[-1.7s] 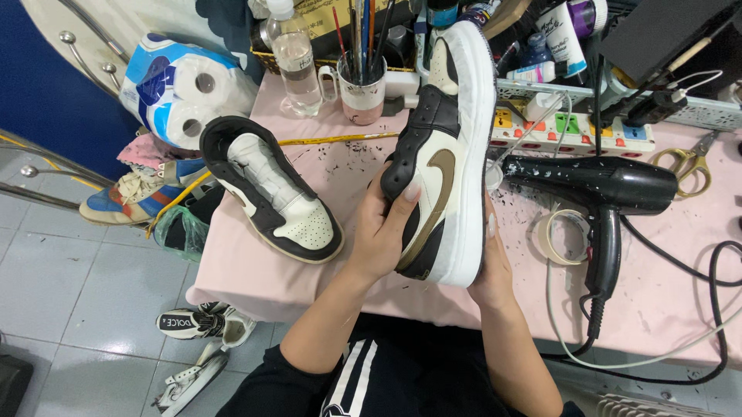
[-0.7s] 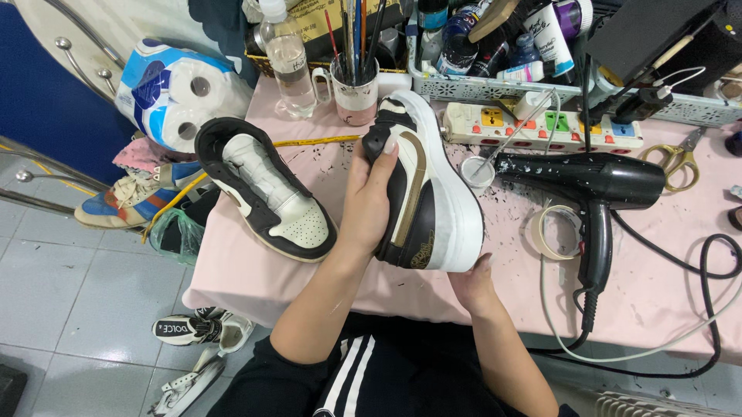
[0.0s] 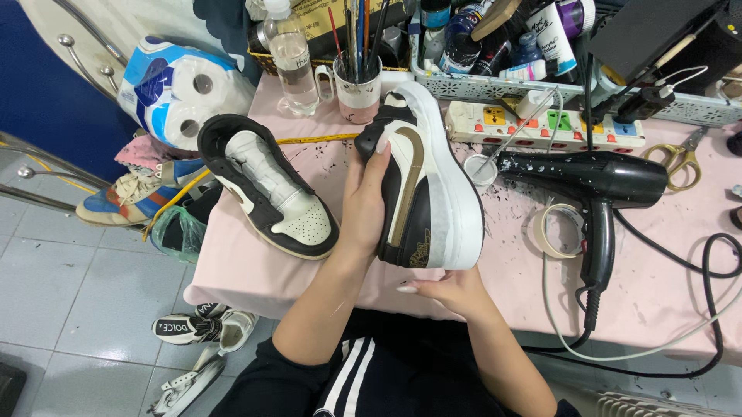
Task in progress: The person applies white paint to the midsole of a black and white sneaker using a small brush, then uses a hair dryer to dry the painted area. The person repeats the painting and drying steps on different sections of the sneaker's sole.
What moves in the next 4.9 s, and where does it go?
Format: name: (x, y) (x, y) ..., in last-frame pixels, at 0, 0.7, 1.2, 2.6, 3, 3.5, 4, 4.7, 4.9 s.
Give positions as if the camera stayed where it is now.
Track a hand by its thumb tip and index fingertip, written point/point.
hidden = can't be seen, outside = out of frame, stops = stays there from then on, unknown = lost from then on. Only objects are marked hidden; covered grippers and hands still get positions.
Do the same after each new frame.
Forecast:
black and white sneaker with brown swoosh and white midsole: (422, 183) (419, 177) (391, 173) (385, 171) (385, 174) (385, 177) (381, 182) (366, 185) (366, 187)
clear-handled paintbrush with white paint: (517, 130) (517, 130) (523, 126) (574, 212) (558, 231) (550, 238) (574, 241) (582, 238) (567, 244)
left hand: (381, 149)/(388, 130) (422, 211)/(422, 191) (445, 212)/(439, 197) (431, 209)/(429, 192) (431, 213)/(429, 197) (440, 216)/(439, 203) (455, 216)/(455, 204) stops
right hand: (411, 284)/(419, 236) (447, 265)/(484, 173) (501, 136)/(510, 140) (589, 210)/(574, 223) (557, 219)/(560, 228) (542, 230)/(558, 234) (572, 233)/(579, 241) (569, 224)/(584, 233) (556, 235)/(574, 236)

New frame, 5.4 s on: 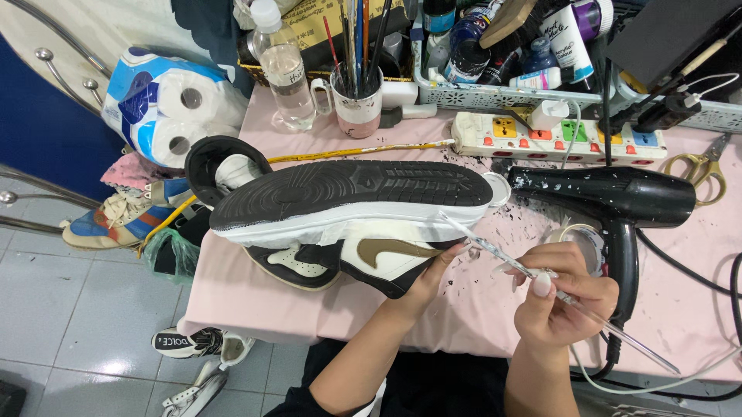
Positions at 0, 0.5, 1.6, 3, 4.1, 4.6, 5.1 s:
clear-handled paintbrush with white paint: (560, 294) (552, 290) (520, 274) (514, 272) (516, 273) (561, 286) (527, 281)
right hand: (537, 276)/(566, 275) (530, 272)/(557, 271) (498, 257)/(520, 262) (490, 252)/(511, 258) (490, 249)/(508, 254) (531, 253)/(550, 266) (501, 258)/(522, 265)

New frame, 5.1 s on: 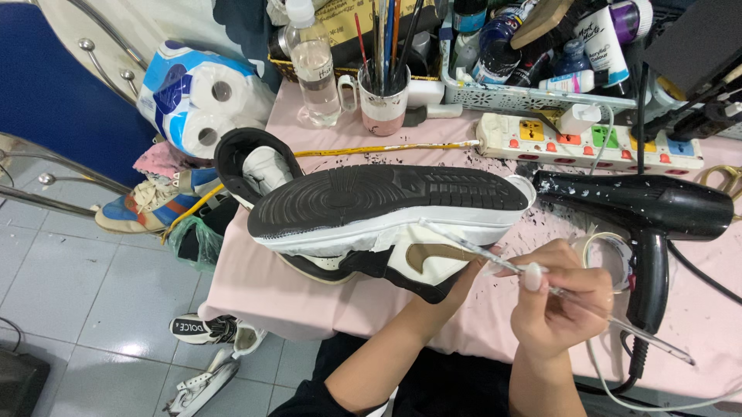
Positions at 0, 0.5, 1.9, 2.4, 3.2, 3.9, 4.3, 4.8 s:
clear-handled paintbrush with white paint: (556, 291) (541, 280) (575, 293) (589, 297) (593, 295) (618, 299) (626, 314) (648, 305)
right hand: (530, 266)/(551, 274) (513, 253)/(530, 260) (545, 260)/(567, 270) (564, 265)/(584, 278) (569, 261)/(588, 277) (592, 270)/(610, 282) (601, 283)/(620, 291) (629, 277)/(642, 293)

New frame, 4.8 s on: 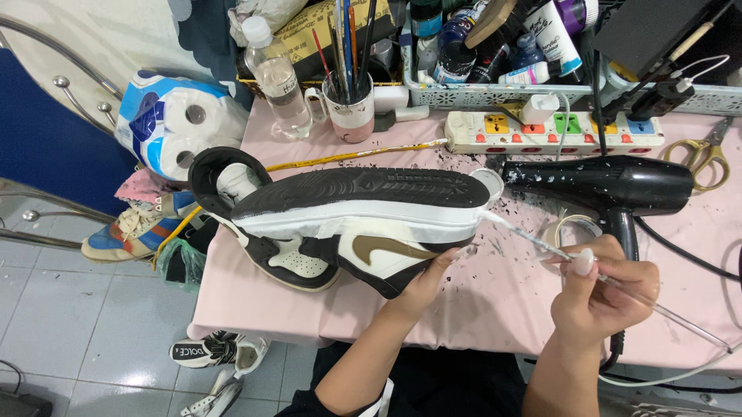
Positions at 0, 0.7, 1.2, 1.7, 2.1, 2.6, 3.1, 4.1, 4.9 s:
clear-handled paintbrush with white paint: (604, 279) (608, 291) (594, 297) (615, 293) (581, 300) (645, 273) (594, 288) (580, 278) (540, 278)
left hand: (456, 254)/(454, 234) (446, 260)/(444, 241) (445, 262)/(442, 243) (447, 261)/(441, 238) (450, 260)/(447, 243) (464, 248)/(460, 227) (466, 243)/(463, 227) (459, 242)/(457, 222) (460, 240)/(460, 226)
right hand: (585, 253)/(599, 268) (580, 263)/(601, 275) (563, 273)/(582, 279) (591, 272)/(608, 281) (554, 281)/(574, 284) (661, 270)/(653, 274) (592, 266)/(594, 281) (568, 244)/(569, 273) (526, 249)/(531, 272)

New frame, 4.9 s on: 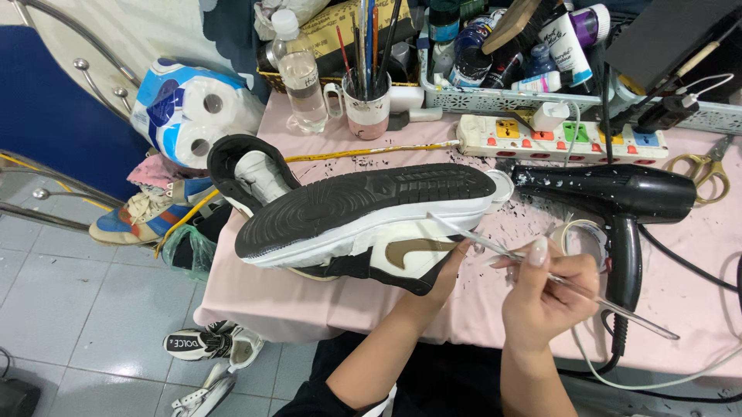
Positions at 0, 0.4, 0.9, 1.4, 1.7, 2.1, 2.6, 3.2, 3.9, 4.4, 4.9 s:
black and white sneaker with brown swoosh and white midsole: (374, 224) (376, 225) (374, 224) (374, 224) (371, 225) (373, 224) (372, 224) (367, 225) (363, 221) (362, 211) (362, 211)
clear-handled paintbrush with white paint: (552, 276) (528, 260) (555, 264) (554, 269) (594, 264) (560, 267) (572, 272) (586, 271) (617, 224) (563, 207) (600, 223)
left hand: (470, 238)/(470, 225) (469, 240)/(472, 228) (470, 239)/(471, 225) (472, 238)/(470, 223) (468, 237)/(466, 220) (471, 239)/(470, 221) (472, 241)/(471, 224) (458, 250)/(459, 234) (442, 250)/(436, 234) (443, 242)/(438, 226) (441, 241)/(439, 222)
right hand: (539, 247)/(542, 270) (517, 236)/(519, 258) (541, 234)/(537, 259) (538, 242)/(546, 264) (585, 233)/(581, 259) (547, 240)/(553, 263) (563, 244)/(563, 273) (588, 247)/(583, 269) (615, 208)/(614, 222) (524, 191)/(536, 197) (584, 196)/(585, 213)

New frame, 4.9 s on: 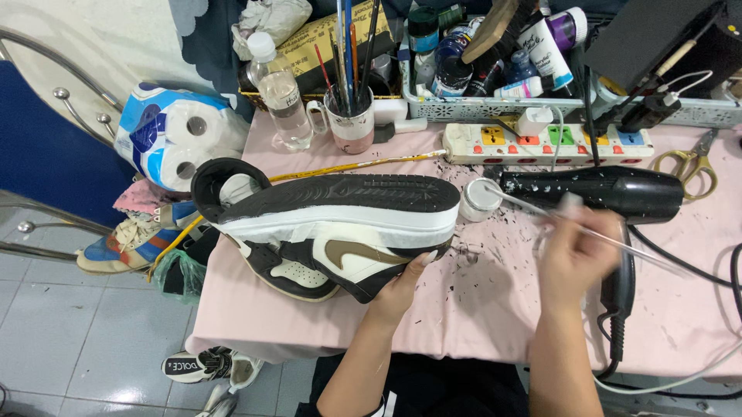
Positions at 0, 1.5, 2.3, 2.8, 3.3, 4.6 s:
clear-handled paintbrush with white paint: (586, 229) (590, 261) (566, 260) (563, 261) (567, 256) (576, 254)
right hand: (568, 203)/(570, 219) (590, 234)/(588, 253) (559, 239)/(564, 256) (556, 241)/(561, 255) (570, 237)/(569, 256) (578, 230)/(574, 251)

